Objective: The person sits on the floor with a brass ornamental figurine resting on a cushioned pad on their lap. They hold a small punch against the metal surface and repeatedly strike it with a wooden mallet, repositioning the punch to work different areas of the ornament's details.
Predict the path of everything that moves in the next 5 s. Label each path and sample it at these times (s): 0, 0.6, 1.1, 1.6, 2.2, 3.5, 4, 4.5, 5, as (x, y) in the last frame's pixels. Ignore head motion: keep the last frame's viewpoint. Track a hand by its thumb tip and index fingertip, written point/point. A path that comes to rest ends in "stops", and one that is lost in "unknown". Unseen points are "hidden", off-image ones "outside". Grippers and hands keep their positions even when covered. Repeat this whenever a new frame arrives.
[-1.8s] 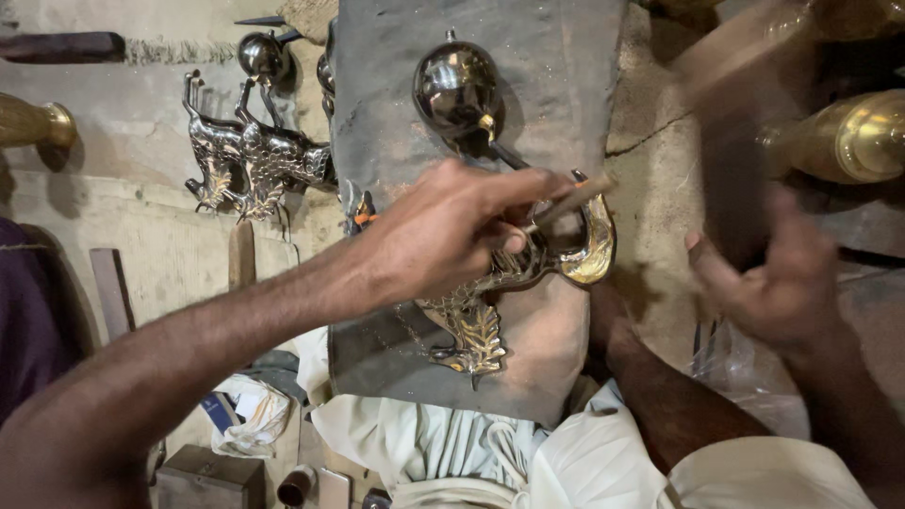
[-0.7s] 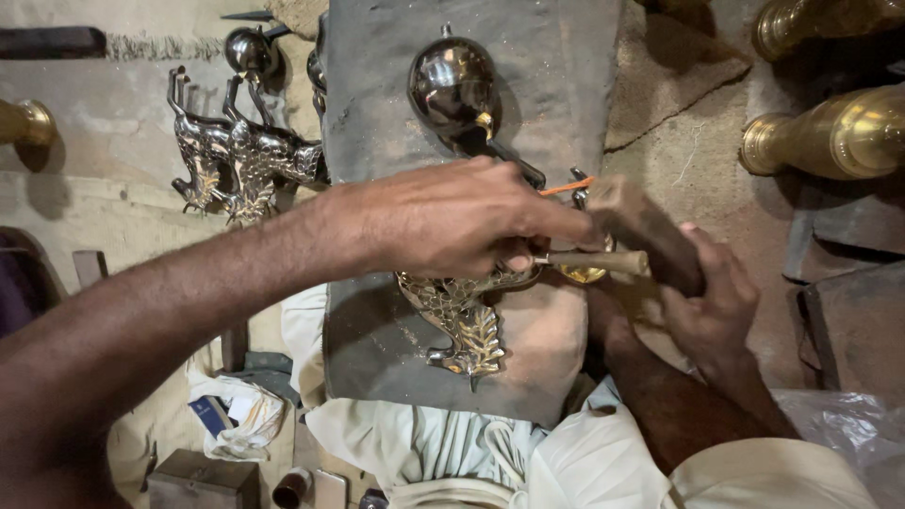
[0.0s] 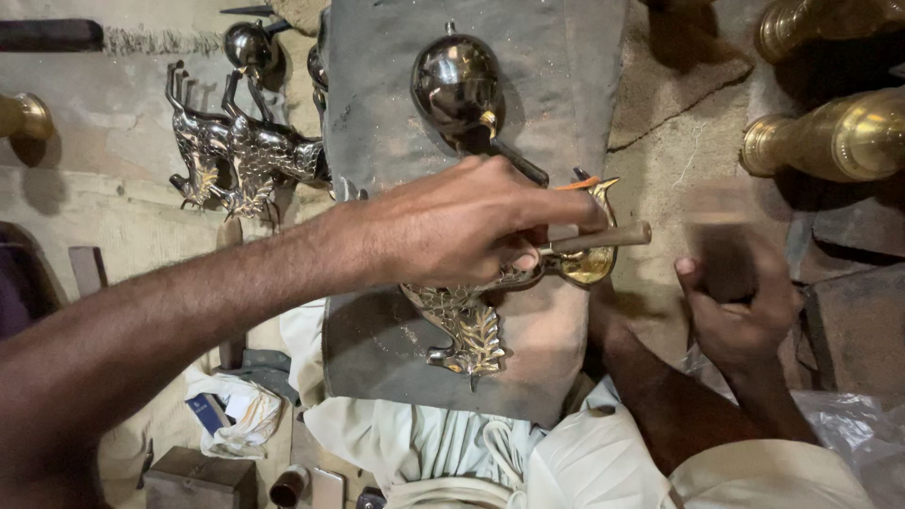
small metal punch: (594, 240) (610, 258) (561, 297) (577, 310) (575, 356) (563, 255) (492, 198) (483, 203) (559, 250)
wooden block mallet: (721, 247) (763, 236) (860, 345) (760, 361) (694, 363) (693, 243) (646, 124) (640, 71) (718, 178)
left hand: (544, 263)/(597, 227) (546, 276)/(608, 244) (522, 315)/(583, 284) (530, 298)/(580, 297) (532, 309)/(590, 337) (503, 276)/(545, 247) (466, 250)/(481, 191) (484, 255)/(473, 201) (502, 260)/(558, 229)
right hand: (682, 260)/(734, 228) (685, 275)/(734, 261) (775, 313)/(797, 295) (732, 298)/(773, 288) (668, 283)/(711, 280) (524, 266)/(553, 265) (538, 261)/(572, 258) (532, 255)/(565, 255) (543, 251)/(579, 251)

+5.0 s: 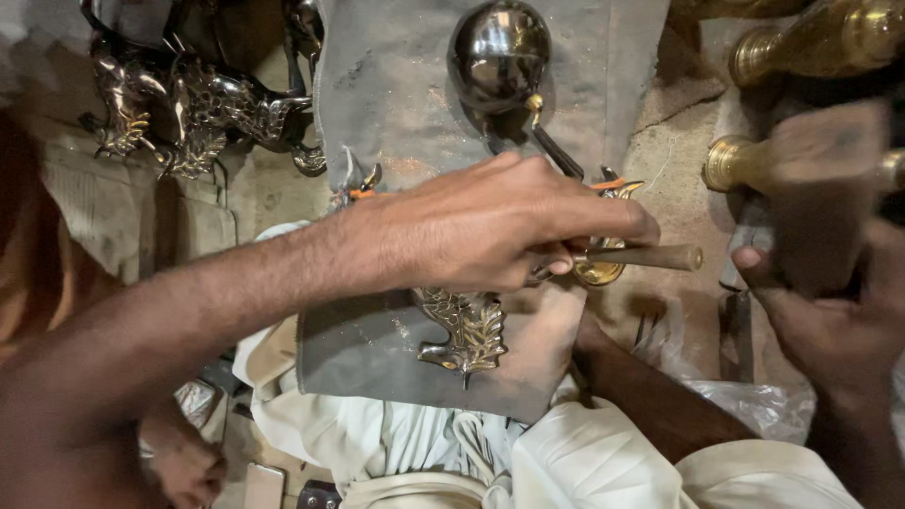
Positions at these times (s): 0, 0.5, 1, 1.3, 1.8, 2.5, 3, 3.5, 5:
small metal punch: (636, 256) (644, 292) (633, 332) (636, 320) (641, 299) (631, 296) (598, 188) (559, 202) (635, 258)
wooden block mallet: (823, 198) (774, 338) (737, 358) (700, 361) (766, 314) (835, 333) (783, 95) (703, 122) (777, 300)
left hand: (560, 261)/(642, 234) (571, 277)/(634, 270) (596, 307)/(637, 316) (586, 318)/(611, 315) (580, 281)/(642, 289) (573, 279)/(633, 278) (512, 230)/(595, 179) (550, 234)/(558, 171) (555, 234)/(634, 239)
right hand: (596, 253)/(650, 257) (589, 254)/(647, 260) (691, 262)/(756, 268) (698, 264)/(744, 274) (725, 260)/(778, 255) (630, 285)/(650, 257) (571, 286)/(560, 245) (810, 178)/(785, 76) (723, 280)/(782, 277)

